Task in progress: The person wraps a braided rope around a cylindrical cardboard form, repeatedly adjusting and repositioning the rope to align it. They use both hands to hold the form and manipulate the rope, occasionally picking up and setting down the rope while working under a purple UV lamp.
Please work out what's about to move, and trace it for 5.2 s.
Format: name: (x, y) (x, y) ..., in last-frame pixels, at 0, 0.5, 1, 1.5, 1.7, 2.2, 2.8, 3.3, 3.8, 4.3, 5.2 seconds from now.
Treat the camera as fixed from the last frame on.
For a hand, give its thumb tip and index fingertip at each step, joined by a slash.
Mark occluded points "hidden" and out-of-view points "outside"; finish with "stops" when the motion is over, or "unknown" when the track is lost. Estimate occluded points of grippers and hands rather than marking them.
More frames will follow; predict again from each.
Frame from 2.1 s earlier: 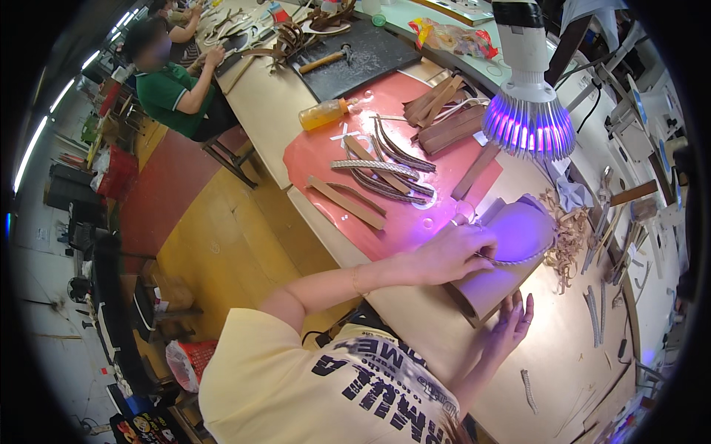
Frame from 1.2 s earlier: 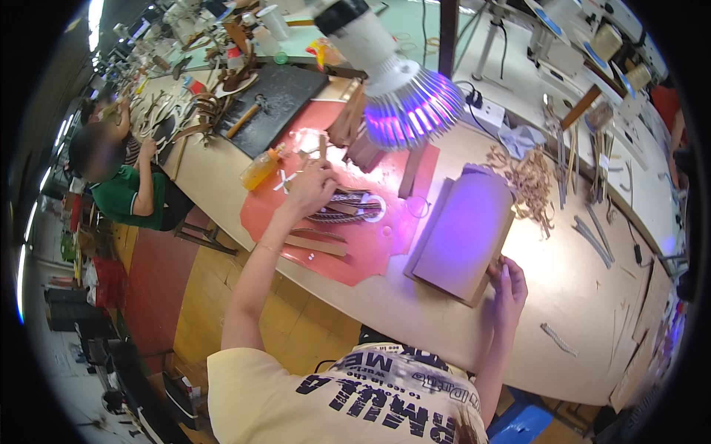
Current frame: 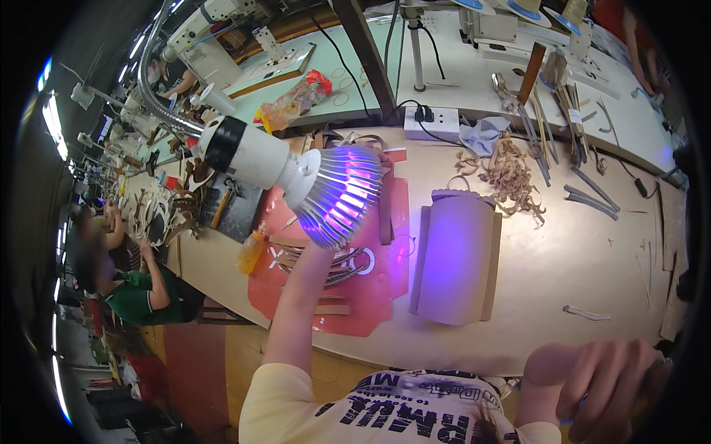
brown leather strip: hidden hidden hidden (403, 298) (426, 337) (461, 266) (446, 260) stops
silver braided rope: (591, 205) (591, 205) (591, 205) (591, 205) (591, 205) (591, 205) (588, 205) (539, 260) (435, 237) (411, 236) (444, 217)
left hand: (386, 170)/(381, 160) (385, 169)/(385, 163) (378, 204)/(379, 198) (388, 315)/(392, 306) (415, 323)/(415, 316) (422, 245)/(418, 242) (401, 254)/(396, 241) (480, 297)/(473, 255) (430, 248)/(438, 231) (401, 242)/(414, 226) (329, 224)/(336, 211)

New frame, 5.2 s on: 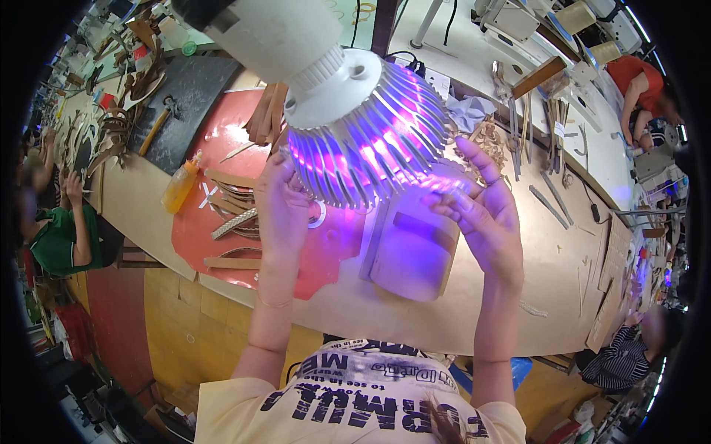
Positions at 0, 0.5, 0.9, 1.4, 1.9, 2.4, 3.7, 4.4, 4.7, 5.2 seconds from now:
brown leather strip: (423, 230) (433, 234) (427, 230) (438, 218) (427, 222) hidden hidden hidden hidden hidden
silver braided rope: (438, 185) (527, 222) (472, 244) (510, 214) (490, 208) (406, 209) hidden hidden hidden hidden
left hand: (290, 164)/(300, 149) (423, 233)/(420, 201) (404, 222)/(399, 217) (406, 208)/(397, 192) (415, 223)/(410, 210) (396, 203)/(403, 192) (378, 207)/(386, 200) (374, 206)/(376, 205) (382, 206)/(380, 206) (391, 213)/(388, 202)
right hand: (468, 186)/(455, 146) (527, 222)/(510, 222) (449, 260)/(459, 250) (486, 235)/(496, 220) (496, 220)/(488, 223) (421, 202)/(420, 209) (420, 198)/(420, 205) (430, 207)/(443, 189) stops

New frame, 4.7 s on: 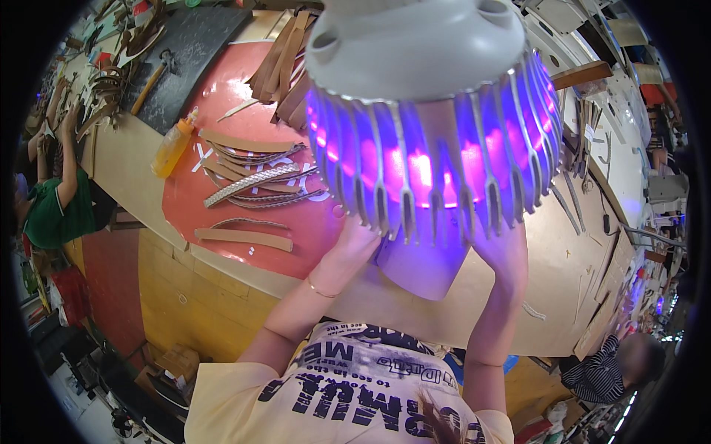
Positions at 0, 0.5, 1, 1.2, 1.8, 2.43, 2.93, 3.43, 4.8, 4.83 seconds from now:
silver braided rope: hidden hidden hidden (441, 184) (461, 201) (462, 203) (458, 204) (451, 206) (457, 209) (457, 209)
left hand: (397, 184)/(395, 183) (406, 191)/(403, 178) (412, 184)/(399, 162) (428, 211)/(431, 178) (432, 228)/(441, 200) (425, 231)/(440, 206) (424, 233)/(440, 208) (421, 234)/(438, 208) (445, 264)/(459, 218) (445, 265)/(460, 218)
right hand: (456, 197)/(473, 178) (455, 199)/(473, 177) (452, 191)/(471, 169) (448, 188)/(468, 167) (478, 203)/(498, 191) (480, 206)/(503, 196) (476, 210)/(503, 207) (465, 211)/(485, 215) (475, 201)/(482, 228) (474, 201)/(483, 228)

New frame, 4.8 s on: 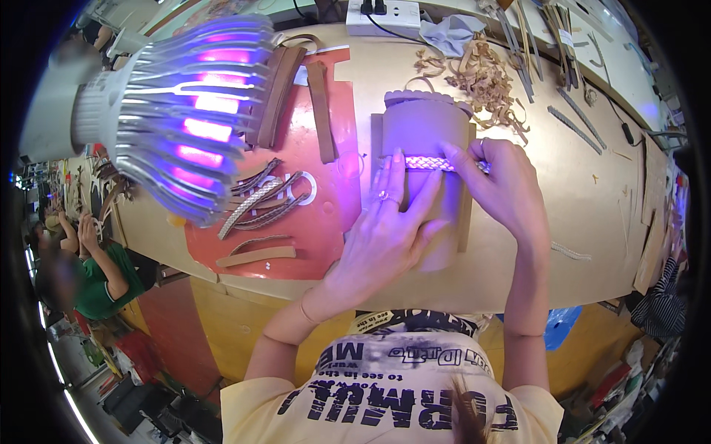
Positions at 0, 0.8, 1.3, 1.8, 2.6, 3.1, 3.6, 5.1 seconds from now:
brown leather strip: (427, 171) (423, 165) (425, 164) (427, 166) (426, 168) (419, 170) (415, 176) (409, 176)
silver braided rope: (433, 163) (428, 157) (431, 155) (432, 158) (430, 159) (423, 161) (415, 167) (410, 169)
left hand: (441, 226)/(437, 173) (449, 214)/(438, 159) (450, 222)/(439, 165) (452, 225)/(441, 168) (452, 230)/(441, 170) (453, 225)/(433, 158) (417, 228)/(408, 163) (440, 229)/(439, 173)
right hand: (447, 149)/(473, 174) (436, 148)/(464, 161) (451, 148)/(471, 162) (455, 154)/(471, 167) (453, 153)/(463, 166) (452, 158)/(471, 176) (439, 166)/(446, 185) (451, 181)/(457, 197)

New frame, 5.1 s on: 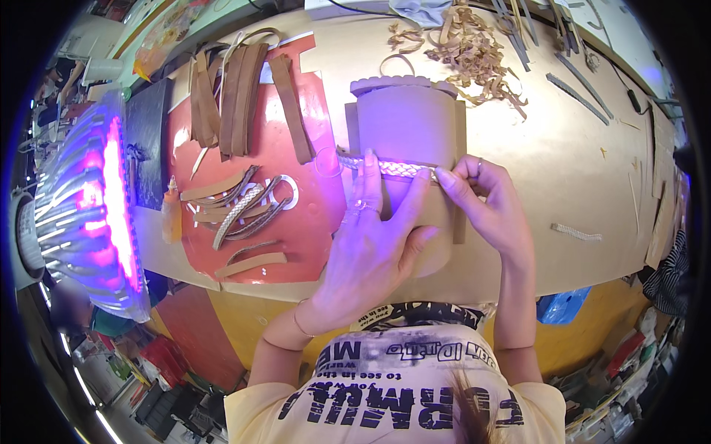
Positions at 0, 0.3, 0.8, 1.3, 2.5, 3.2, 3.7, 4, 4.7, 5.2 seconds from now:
brown leather strip: (391, 175) (395, 177) (392, 174) (398, 161) (219, 220) hidden hidden hidden hidden hidden
silver braided rope: (391, 168) (395, 169) (392, 165) (398, 166) (222, 223) hidden hidden hidden hidden hidden
silver braided rope: (579, 97) (579, 97) (579, 97) (579, 97) (579, 97) (579, 97) (579, 97) (575, 95) (433, 165) (343, 155)
left hand: (430, 231)/(424, 170) (427, 230)/(424, 170) (430, 229)/(425, 172) (403, 230)/(369, 173) (228, 215)/(227, 188) (221, 156)/(209, 150) (213, 170)/(202, 164) (211, 203)/(177, 201) (413, 162)/(380, 101) (226, 155)/(229, 131)
right hand: (439, 177)/(448, 193) (462, 168)/(465, 174) (437, 164)/(448, 164) (458, 185)/(464, 186) (337, 260)/(330, 252) (563, 226)/(569, 219) (581, 189)/(585, 180) (556, 90)/(562, 80) (460, 167)/(443, 159) (456, 166)/(450, 172)

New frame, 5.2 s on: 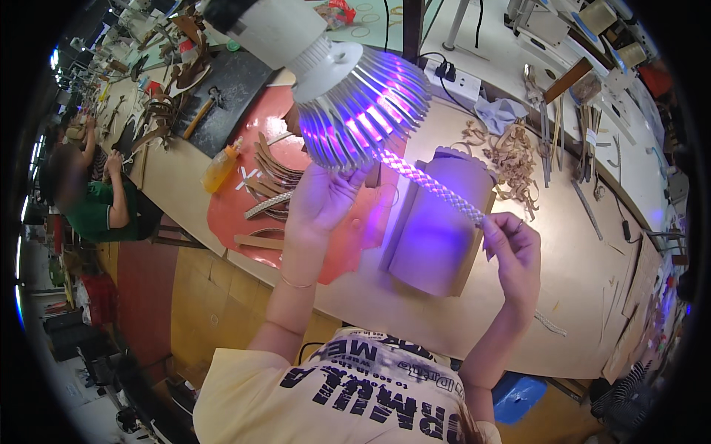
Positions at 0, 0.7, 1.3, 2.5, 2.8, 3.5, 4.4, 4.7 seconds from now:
silver braided rope: (428, 183) (401, 206) (402, 230) (474, 229) (503, 231) (438, 103) (371, 103) (379, 85)
left hand: (338, 143)/(347, 128) (386, 217)/(394, 194) (402, 193)/(406, 173) (397, 155)/(406, 144) (375, 103)/(372, 98) (373, 139)/(376, 129) (361, 121)/(358, 107) (362, 102)/(364, 94)
right hand: (486, 222)/(479, 227) (421, 162)/(423, 175) (411, 174)/(405, 169) (482, 232)/(484, 236) (512, 232)/(510, 240) (430, 112)/(446, 107) (377, 116)/(389, 106) (369, 106)/(380, 98)

